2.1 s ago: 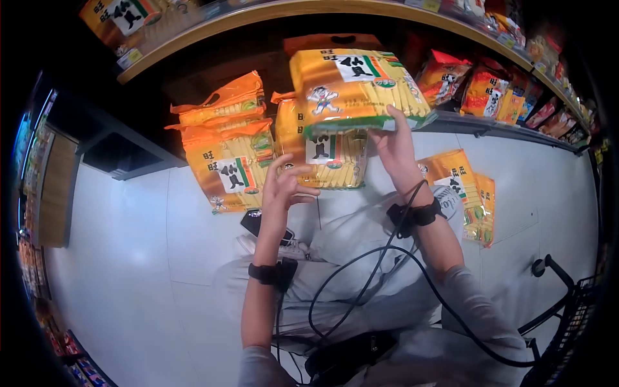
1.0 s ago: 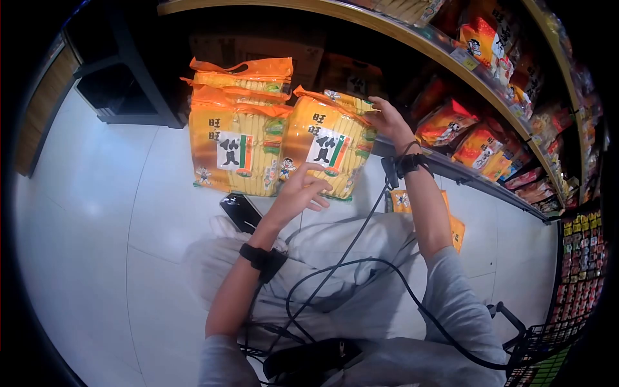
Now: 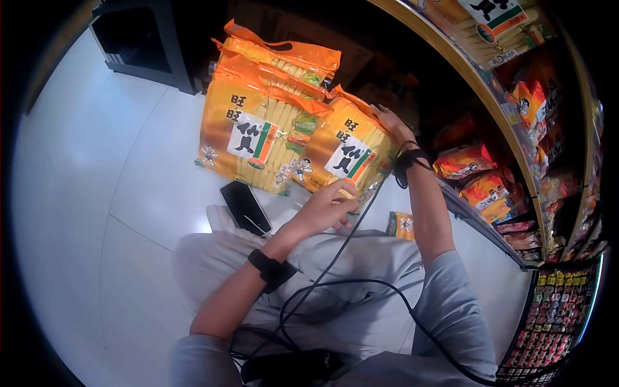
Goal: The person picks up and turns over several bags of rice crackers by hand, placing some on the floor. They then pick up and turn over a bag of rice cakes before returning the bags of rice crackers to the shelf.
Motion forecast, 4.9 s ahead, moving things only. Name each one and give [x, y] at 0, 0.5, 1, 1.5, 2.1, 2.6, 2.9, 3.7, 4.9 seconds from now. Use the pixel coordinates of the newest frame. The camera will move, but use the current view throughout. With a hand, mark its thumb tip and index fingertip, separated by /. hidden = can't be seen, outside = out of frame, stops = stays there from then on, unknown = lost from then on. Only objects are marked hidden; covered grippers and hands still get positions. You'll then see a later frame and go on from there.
orange bag of rice crackers: [346, 150] [346, 150] [346, 150] [361, 174] [392, 166] [352, 139] [361, 140] [404, 109] [395, 94]
left hand: [356, 202]/[354, 193] [355, 197]/[354, 194] [354, 199]/[355, 193] [340, 188]/[325, 155] [358, 204]/[346, 173] [334, 173]/[326, 153] [336, 173]/[332, 155] [346, 186]/[335, 144] [359, 206]/[363, 182]
right hand: [369, 104]/[378, 103] [371, 97]/[381, 104] [368, 95]/[371, 106] [382, 164]/[386, 146] [484, 193]/[503, 179] [397, 209]/[423, 200] [386, 211]/[372, 194] [406, 118]/[408, 111] [399, 100]/[396, 100]

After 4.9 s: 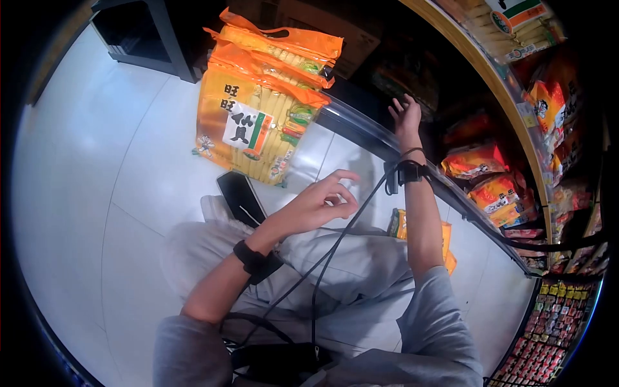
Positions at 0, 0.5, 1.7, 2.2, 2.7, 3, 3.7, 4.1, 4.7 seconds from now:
pair of orange rice cracker bags: [253, 124] [242, 127] [314, 165] [329, 166] [336, 159] stops
left hand: [351, 207]/[358, 180] [347, 196]/[354, 195] [221, 113]/[233, 107] [234, 110]/[268, 108] [263, 120]/[275, 108] [307, 165]/[295, 125] [309, 166]/[302, 134] [310, 169]/[303, 136] [304, 172]/[298, 139]
right hand: [407, 92]/[404, 91] [279, 129]/[289, 105] [358, 190]/[366, 158] [357, 181]/[369, 149] [359, 174]/[374, 144] stops

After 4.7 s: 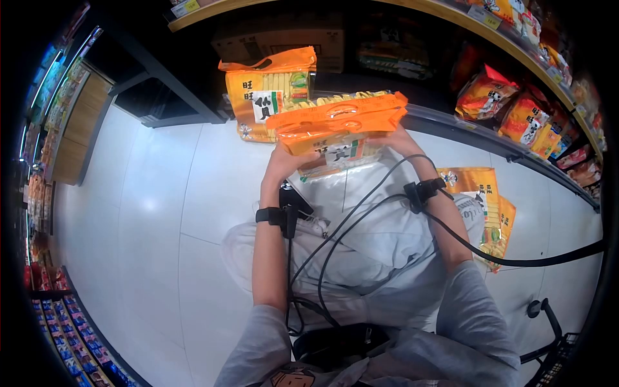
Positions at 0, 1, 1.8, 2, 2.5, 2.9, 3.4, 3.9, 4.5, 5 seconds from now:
pair of orange rice cracker bags: [337, 134] [380, 52] [398, 59] [398, 52] [394, 55] [395, 55] [419, 59] stops
orange bag of rice crackers: [269, 89] [269, 89] [269, 89] [269, 89] [269, 89] [269, 89] [269, 89] [277, 112] [287, 94] [309, 56]
left hand: [318, 154]/[306, 131] [379, 71]/[373, 54] [400, 62]/[393, 58] [397, 58]/[388, 56] [405, 71]/[398, 68] [408, 70]/[400, 66] [377, 66]/[370, 41] [296, 87]/[298, 66] [278, 52]/[280, 49] [301, 3]/outside

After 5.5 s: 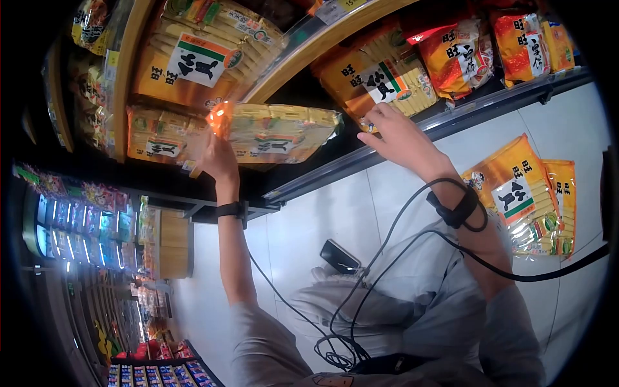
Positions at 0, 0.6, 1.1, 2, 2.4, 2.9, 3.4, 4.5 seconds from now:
orange bag of rice crackers: [276, 135] [309, 132] [311, 131] [293, 120] [301, 124] stops
orange bag of rice crackers: [513, 196] [513, 196] [513, 196] [513, 196] [511, 197] [518, 206] [420, 138] [230, 172]
left hand: [222, 131]/[219, 119] [297, 131]/[274, 111] [307, 122]/[284, 125] [346, 123]/[325, 106] [479, 186]/[476, 159] [480, 196]/[483, 187] [396, 188]/[392, 160] [259, 237]/[252, 232]
right hand: [363, 133]/[372, 120] [361, 138]/[373, 127] [355, 139]/[368, 126] [346, 149]/[361, 144] [343, 157]/[363, 160] [372, 105]/[383, 122] [381, 100]/[390, 78] [246, 189]/[246, 173]

